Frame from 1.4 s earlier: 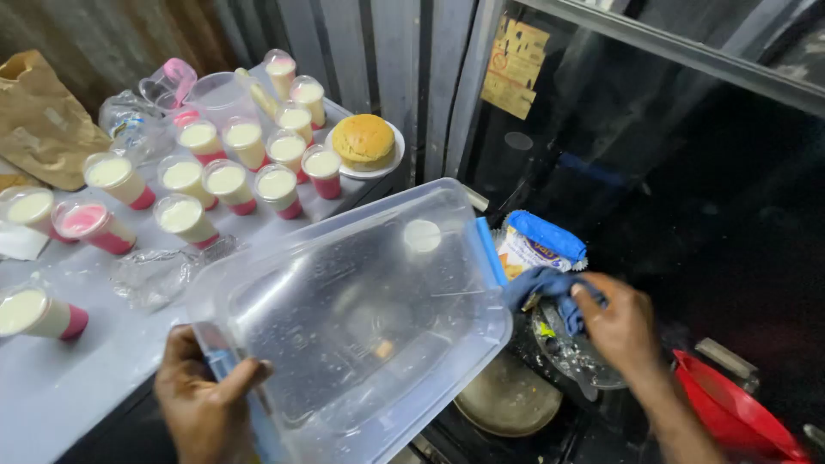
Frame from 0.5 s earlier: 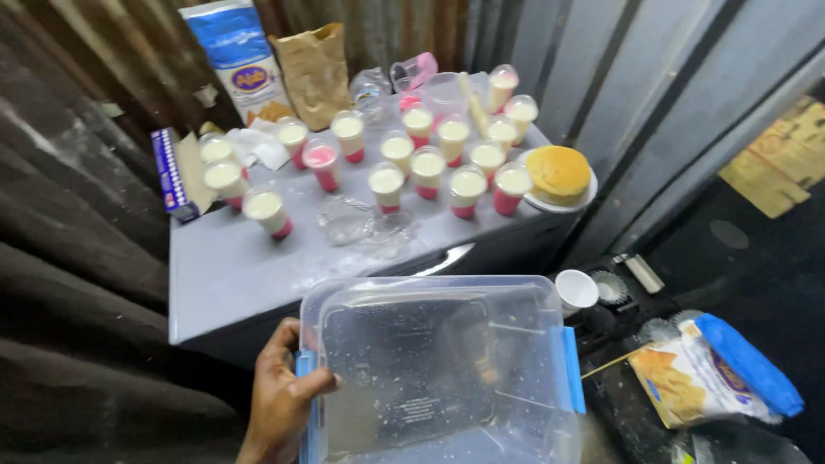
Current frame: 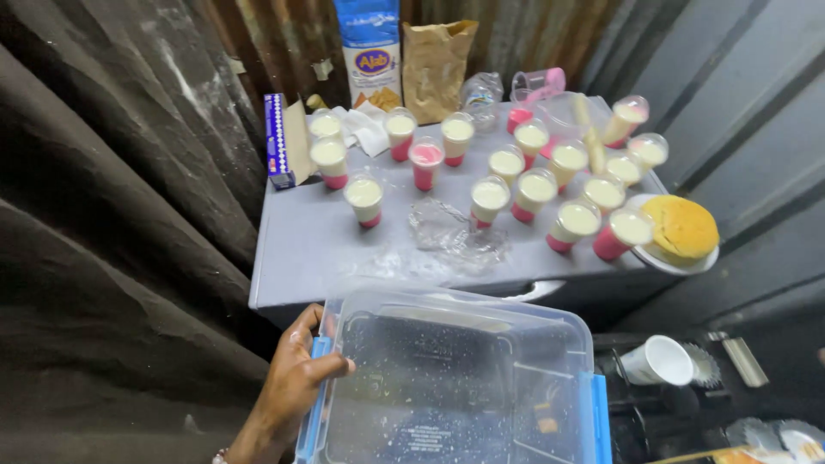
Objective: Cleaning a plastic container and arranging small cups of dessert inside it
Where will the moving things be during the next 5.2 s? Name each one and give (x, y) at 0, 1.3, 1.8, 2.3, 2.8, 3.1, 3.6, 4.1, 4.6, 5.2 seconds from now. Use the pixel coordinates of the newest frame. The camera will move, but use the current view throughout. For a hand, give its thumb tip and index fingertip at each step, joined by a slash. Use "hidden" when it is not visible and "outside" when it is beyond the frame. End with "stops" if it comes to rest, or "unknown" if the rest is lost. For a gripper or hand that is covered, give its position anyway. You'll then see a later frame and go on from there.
clear plastic container with blue latches: (451, 384) (373, 281) (385, 278) (417, 324) (623, 440) outside outside outside outside outside
white paper napkin: (367, 130) (354, 122) (336, 109) (454, 184) outside outside outside outside outside (725, 451)
left hand: (352, 366)/(327, 345) (305, 288)/(285, 275) (305, 295)/(286, 278) (331, 306)/(311, 283) (525, 371)/(521, 342) (601, 424)/(591, 405) (622, 427)/(614, 402) outside/(637, 435) (692, 439)/(664, 433) outside
right hand: (705, 317)/(716, 291) (362, 153)/(370, 150) (361, 135)/(367, 138) (469, 180)/(473, 175) outside outside outside outside outside (704, 456)/(714, 446)

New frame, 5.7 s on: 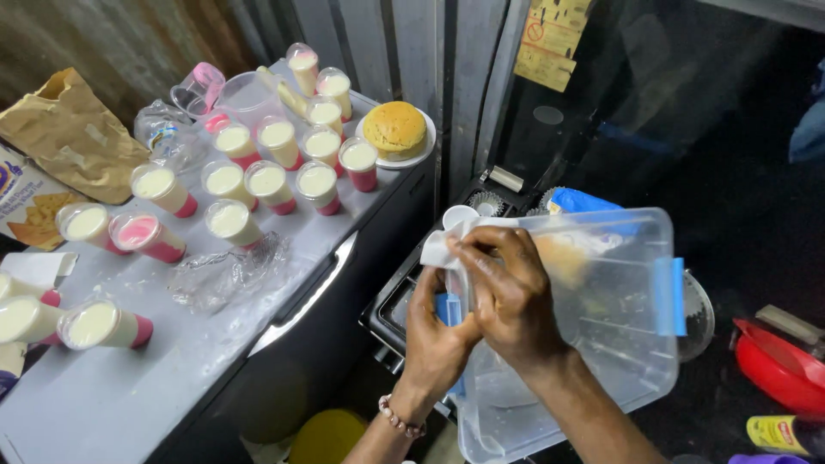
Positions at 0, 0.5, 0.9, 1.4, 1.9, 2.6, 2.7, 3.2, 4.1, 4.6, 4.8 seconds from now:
clear plastic container with blue latches: (567, 329) (568, 343) (551, 331) (530, 335) (522, 326) (545, 311) (547, 303) (577, 337) (570, 334) (559, 311) (549, 286)
white paper napkin: (445, 249) (476, 233) (557, 226) (613, 236) (618, 252) (575, 168) (569, 194) (461, 264) hidden hidden (486, 325)
left hand: (487, 306)/(465, 282) (487, 330)/(468, 302) (486, 335)/(465, 305) (473, 342)/(451, 318) (455, 342)/(425, 319) (489, 207)/(490, 172) (479, 216)/(467, 178) (474, 300)/(471, 255) (467, 303)/(467, 247) (448, 293)/(446, 237) (443, 283)/(437, 227)
right hand: (481, 249)/(457, 233) (502, 238)/(485, 215) (564, 224)/(564, 199) (622, 230)/(634, 226) (612, 254)/(633, 243) (594, 188)/(586, 165) (585, 204)/(579, 187) (474, 286)/(467, 273) (472, 287)/(458, 267) (508, 380)/(506, 398) (490, 345)/(494, 355)

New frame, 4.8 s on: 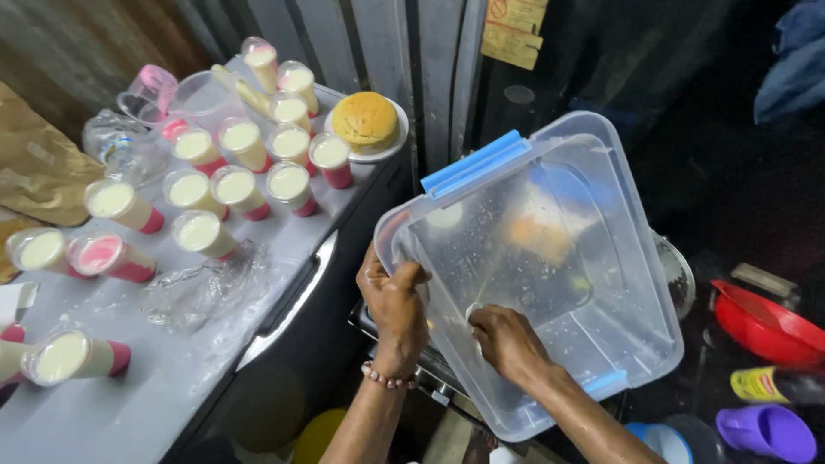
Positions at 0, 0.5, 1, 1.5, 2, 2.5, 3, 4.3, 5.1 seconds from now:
clear plastic container with blue latches: (531, 271) (562, 292) (566, 293) (573, 293) (553, 307) (577, 310) (560, 306) (546, 322) (569, 334)
white paper napkin: (473, 313) (417, 256) (434, 243) (460, 234) (533, 180) (521, 198) (506, 210) hidden (613, 270)
left hand: (424, 278)/(413, 221) (444, 288)/(434, 261) (445, 295)/(429, 238) (441, 292)/(427, 235) (448, 309)/(434, 242) (450, 319)/(433, 250) (444, 316)/(433, 251) (465, 295)/(471, 224) (468, 295)/(478, 231)
right hand: (479, 333)/(484, 342) (425, 245)/(420, 241) (436, 230)/(447, 231) (445, 233)/(453, 234) (532, 184)/(535, 186) (524, 190)/(518, 189) (513, 213)/(505, 211) (561, 215)/(562, 213) (623, 289)/(625, 294)

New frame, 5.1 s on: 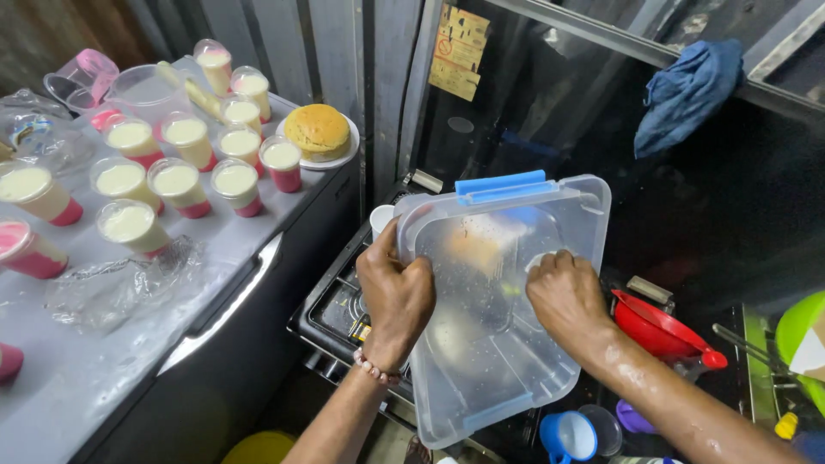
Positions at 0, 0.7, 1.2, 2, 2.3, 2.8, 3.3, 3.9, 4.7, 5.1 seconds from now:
clear plastic container with blue latches: (500, 303) (501, 272) (518, 317) (470, 280) (466, 262) (478, 220) (482, 247) (456, 257) (316, 323) (320, 327)
white paper napkin: (536, 263) (531, 272) (520, 268) (455, 343) (427, 376) (483, 363) (516, 316) (489, 343) (565, 291) hidden
left hand: (416, 272)/(426, 214) (412, 259)/(418, 207) (437, 278)/(445, 235) (396, 269)/(383, 214) (379, 259)/(369, 199) (377, 238)/(368, 180) (402, 250)/(393, 192) (358, 266)/(345, 210) (191, 344)/(146, 309) (159, 398)/(124, 375)
right hand: (544, 279)/(546, 283) (523, 301)/(526, 300) (518, 294)/(519, 291) (450, 369)/(448, 369) (438, 374)/(423, 373) (501, 376)/(494, 374) (533, 331)/(523, 334) (522, 353)/(494, 355) (573, 282)/(572, 276) (455, 322)/(454, 322)

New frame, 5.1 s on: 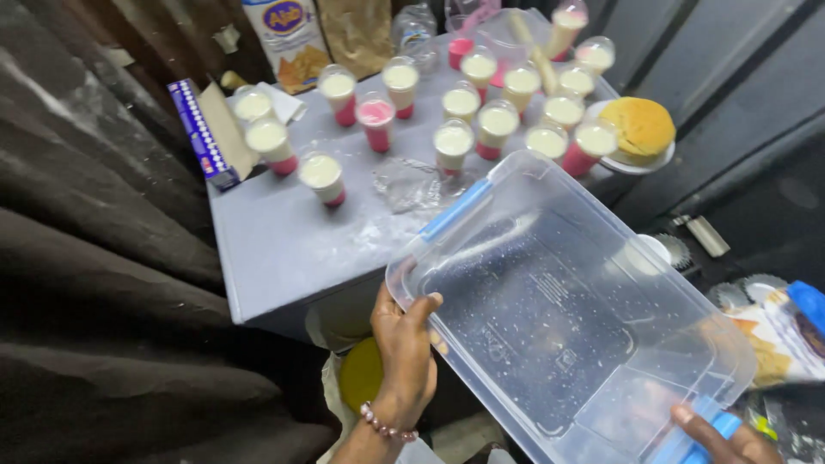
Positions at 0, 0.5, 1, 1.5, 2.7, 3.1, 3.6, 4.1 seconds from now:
clear plastic container with blue latches: (561, 322) (403, 307) (266, 311) (256, 304) (296, 248) (297, 219) stops
white-topped dessert cup: (322, 179) (322, 179) (322, 179) (322, 179) (228, 205) (211, 224) (211, 211) (211, 211)
white-topped dessert cup: (271, 146) (271, 146) (271, 146) (271, 146) (271, 146) (271, 146) (271, 146) (263, 129)
left hand: (439, 296)/(420, 262) (242, 326)/(239, 320) (118, 405)/(129, 406) (97, 391)/(111, 389) (166, 321)/(173, 320) (181, 298)/(186, 298) (182, 296)/(188, 293) (183, 292)/(187, 290)
right hand: (689, 413)/(681, 410) (531, 283)/(527, 285) (359, 236)/(379, 246) (347, 166)/(307, 136) (239, 226)/(199, 186) (223, 247)/(193, 198) (213, 177)/(214, 143) (247, 145)/(267, 113)

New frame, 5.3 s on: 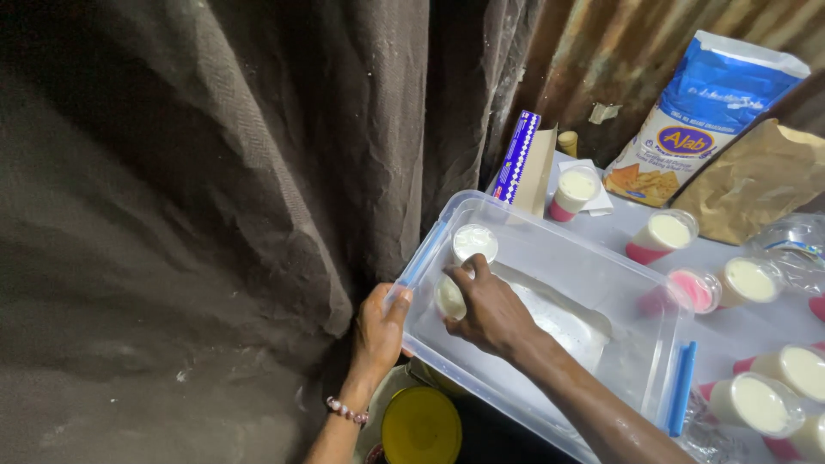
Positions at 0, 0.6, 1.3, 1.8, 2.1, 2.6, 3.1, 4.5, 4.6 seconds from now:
clear plastic container with blue latches: (548, 322) (532, 323) (531, 328) (532, 330) (536, 333) (531, 327) (521, 321) (539, 335) (537, 335)
pink-topped dessert cup: (683, 293) (683, 293) (693, 283) (671, 251) (524, 274) (512, 261) (522, 263) stops
white-topped dessert cup: (748, 403) (748, 403) (748, 403) (748, 403) (748, 403) (748, 403) (742, 394) (502, 313) (498, 310)
right hand: (448, 326)/(443, 272) (475, 282)/(498, 238) (674, 301)/(681, 261) (653, 286)/(662, 211) (525, 298)/(523, 245) (506, 286)/(528, 238) (728, 389)/(752, 339) (504, 344)/(498, 297) (499, 340)/(493, 295)

